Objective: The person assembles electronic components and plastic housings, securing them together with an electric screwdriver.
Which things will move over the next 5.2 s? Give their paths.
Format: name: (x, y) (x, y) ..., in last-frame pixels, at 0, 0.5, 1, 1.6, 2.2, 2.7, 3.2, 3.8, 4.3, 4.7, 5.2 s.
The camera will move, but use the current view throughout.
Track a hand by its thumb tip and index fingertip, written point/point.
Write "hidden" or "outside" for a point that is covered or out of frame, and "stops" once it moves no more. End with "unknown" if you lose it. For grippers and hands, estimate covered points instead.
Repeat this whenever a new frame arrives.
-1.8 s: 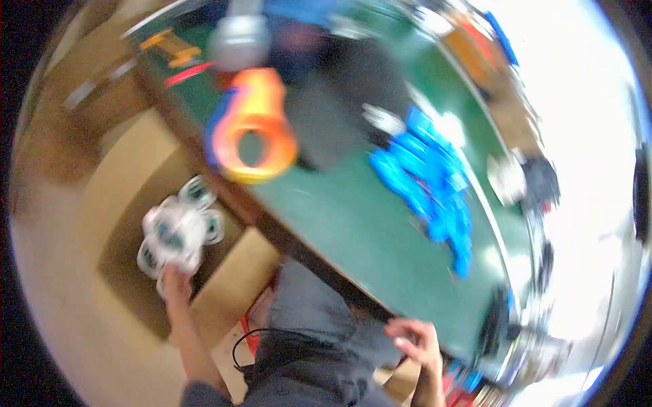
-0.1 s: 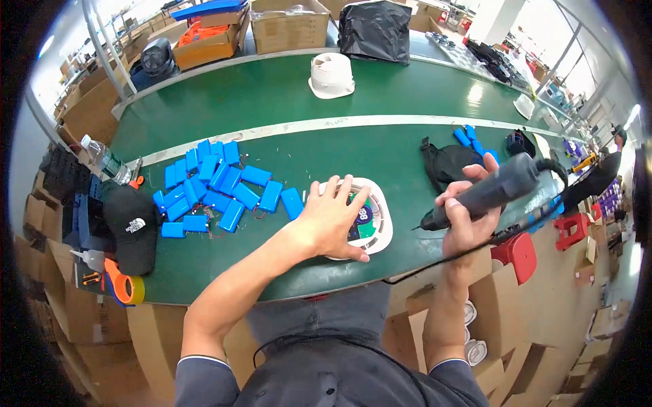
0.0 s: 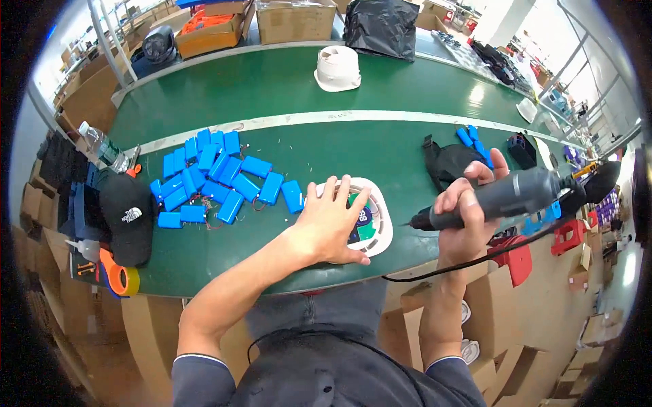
white fan housing with circuit board: (354, 217) (350, 219) (351, 218) (351, 217) (351, 217) (349, 220) (346, 223) stops
dark gray electric screwdriver: (496, 198) (439, 180) (437, 181) (437, 182) (437, 178) (473, 194) (457, 206) (381, 164) stops
left hand: (362, 256)/(365, 188) (358, 256)/(357, 189) (359, 256)/(361, 195) (360, 254)/(361, 195) (361, 255)/(361, 195) (370, 225)/(372, 212) (281, 166)/(272, 164) (278, 200)/(265, 172) (325, 237)/(307, 188) stops
right hand: (459, 197)/(496, 153) (406, 172)/(419, 162) (409, 176)/(426, 161) (411, 176)/(427, 161) (402, 173)/(417, 165) (440, 180)/(454, 165) (428, 198)/(438, 177) (351, 162)/(370, 141) (354, 157)/(373, 139) (359, 156)/(374, 140) (355, 159)/(374, 141)

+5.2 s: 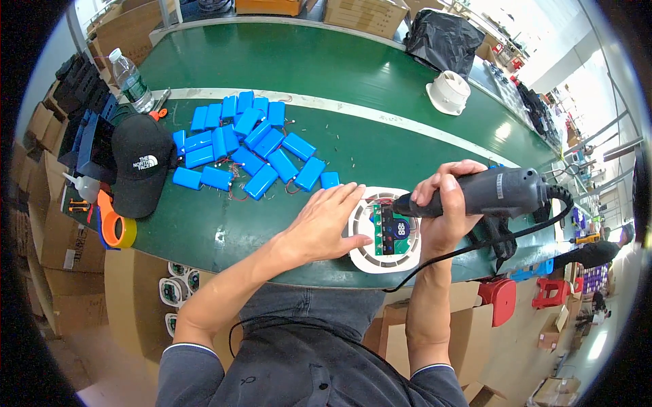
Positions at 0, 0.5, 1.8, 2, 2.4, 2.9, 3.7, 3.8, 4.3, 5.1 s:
white fan housing with circuit board: (385, 230) (384, 231) (384, 234) (388, 234) (401, 230) (417, 216) (430, 229) (430, 229) (429, 215) (417, 208)
dark gray electric screwdriver: (477, 193) (474, 194) (471, 172) (481, 184) (541, 240) (562, 268) (538, 258) (534, 259) (516, 252) (500, 231)
left hand: (368, 239)/(361, 186) (366, 240)/(360, 188) (366, 243)/(360, 191) (369, 241)/(368, 190) (386, 207)/(392, 201) (415, 271)/(418, 261) (420, 192)/(417, 149) (421, 238)/(455, 184) (408, 244)/(456, 189) (403, 235)/(447, 202)
right hand: (444, 176)/(461, 164) (442, 177)/(460, 166) (430, 158)/(437, 159) (449, 171)/(459, 165) (528, 224)/(536, 213) (555, 256)/(557, 245) (517, 249)/(527, 237) (510, 250)/(522, 238) (487, 247)/(498, 232) (469, 221)/(483, 214)

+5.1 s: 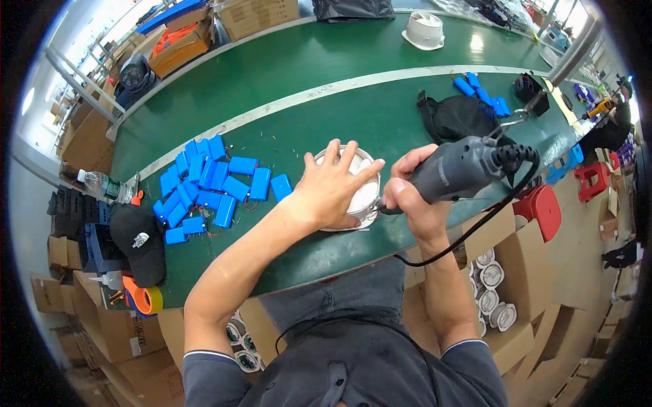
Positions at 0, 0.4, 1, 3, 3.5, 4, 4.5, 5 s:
white fan housing with circuit board: (346, 188) (347, 187) (341, 197) (334, 198) (337, 198) (338, 200) (337, 215) (333, 206)
dark gray electric screwdriver: (444, 175) (446, 177) (453, 194) (432, 194) (422, 218) (434, 188) (432, 191) (510, 212)
left hand: (352, 218)/(381, 164) (353, 220)/(382, 165) (362, 207)/(345, 141) (328, 222)/(342, 161) (334, 223)/(341, 160) (338, 224)/(336, 158) (344, 236)/(327, 170) (368, 225)/(367, 217)
right hand: (390, 183)/(407, 166) (387, 186)/(401, 172) (383, 211)/(402, 184) (374, 201)/(395, 179) (364, 223)/(380, 205) (375, 196)/(390, 185) (383, 201)/(396, 188) (455, 210)/(479, 186)

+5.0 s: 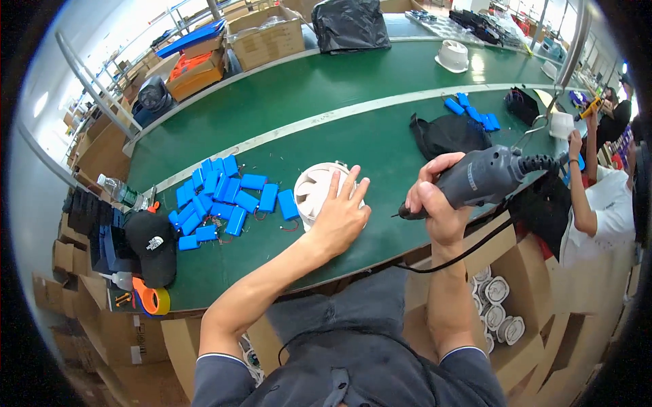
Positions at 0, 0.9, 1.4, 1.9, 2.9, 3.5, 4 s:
white fan housing with circuit board: (327, 197) (321, 196) (320, 196) (309, 197) (329, 197) stops
dark gray electric screwdriver: (466, 182) (452, 189) (442, 192) (429, 192) (425, 191) (408, 170) (402, 174)
left hand: (359, 219)/(359, 213) (367, 213)/(363, 201) (364, 213)/(360, 202) (242, 204)/(239, 201) (357, 217)/(336, 153) (332, 220)/(364, 179) (335, 222)/(364, 179)
right hand: (416, 184)/(435, 164) (404, 199)/(423, 175) (398, 201)/(415, 177) (383, 203)/(400, 179) (382, 199)/(397, 179) (362, 184)/(373, 164) (364, 182)/(377, 165)

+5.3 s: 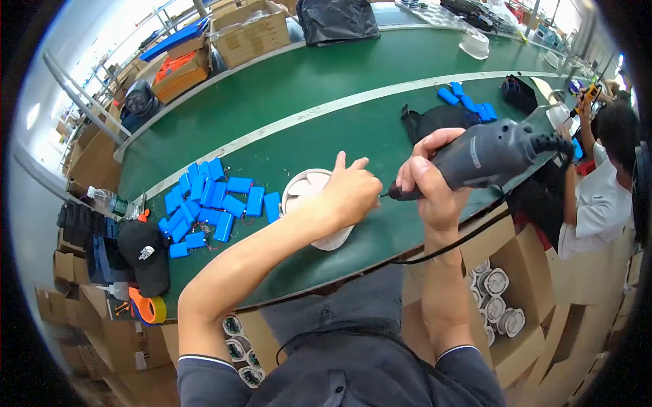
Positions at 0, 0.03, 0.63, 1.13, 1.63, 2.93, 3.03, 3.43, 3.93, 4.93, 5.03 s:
dark gray electric screwdriver: (471, 161) (473, 161) (477, 174) (369, 215) (361, 218) (366, 207) (368, 208) (433, 213) (464, 210) (452, 187) (452, 187)
left hand: (371, 203)/(373, 185) (372, 204)/(374, 190) (330, 180)/(317, 175) (236, 209)/(228, 189) (308, 244)/(325, 184) (308, 233)/(322, 171) (313, 237)/(326, 173) (315, 240)/(332, 228) (331, 240)/(326, 235) (285, 223)/(266, 212) (284, 219)/(288, 216)
right hand: (411, 157)/(430, 138) (413, 158)/(432, 138) (428, 174)/(439, 151) (306, 231)/(319, 208) (305, 229)/(317, 208) (305, 220)/(314, 207) (307, 222)/(316, 208) (363, 230)/(387, 194) (404, 215)/(423, 189) (368, 200)/(379, 191) (350, 200)/(362, 190)

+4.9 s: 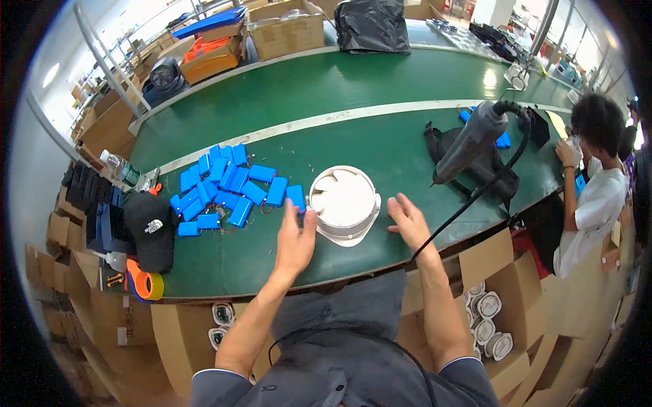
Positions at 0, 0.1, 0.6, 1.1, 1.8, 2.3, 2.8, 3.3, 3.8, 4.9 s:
white fan housing with circuit board: (344, 205) (343, 205) (296, 164) (303, 71) (325, 86) stops
dark gray electric screwdriver: (471, 144) (471, 144) (471, 144) (471, 144) (471, 144) (471, 144) (471, 144) (471, 144) (471, 144) (426, 142)
blue battery pack: hidden hidden (344, 220) (344, 220) (344, 220) (310, 226) (278, 219) stops
white fan housing with circuit board: hidden hidden hidden hidden hidden (231, 329) (231, 329) (235, 328) (220, 325) (342, 226)
left hand: (313, 210)/(291, 199) (310, 207)/(309, 207) (254, 172)/(258, 161) (271, 66)/(278, 67) (240, 117)/(233, 114) (192, 377)/(191, 374) (249, 336)/(246, 337) (256, 331)/(255, 332) (226, 335)/(225, 334) (312, 237)/(314, 237)
right hand: (390, 200)/(397, 196) (375, 197)/(382, 192) (343, 152)/(329, 154) (324, 51)/(321, 56) (331, 196)/(329, 177) (310, 247)/(285, 221) (356, 224)/(370, 192) (346, 286)/(368, 260) (374, 266)/(375, 254) (416, 179)/(420, 137)

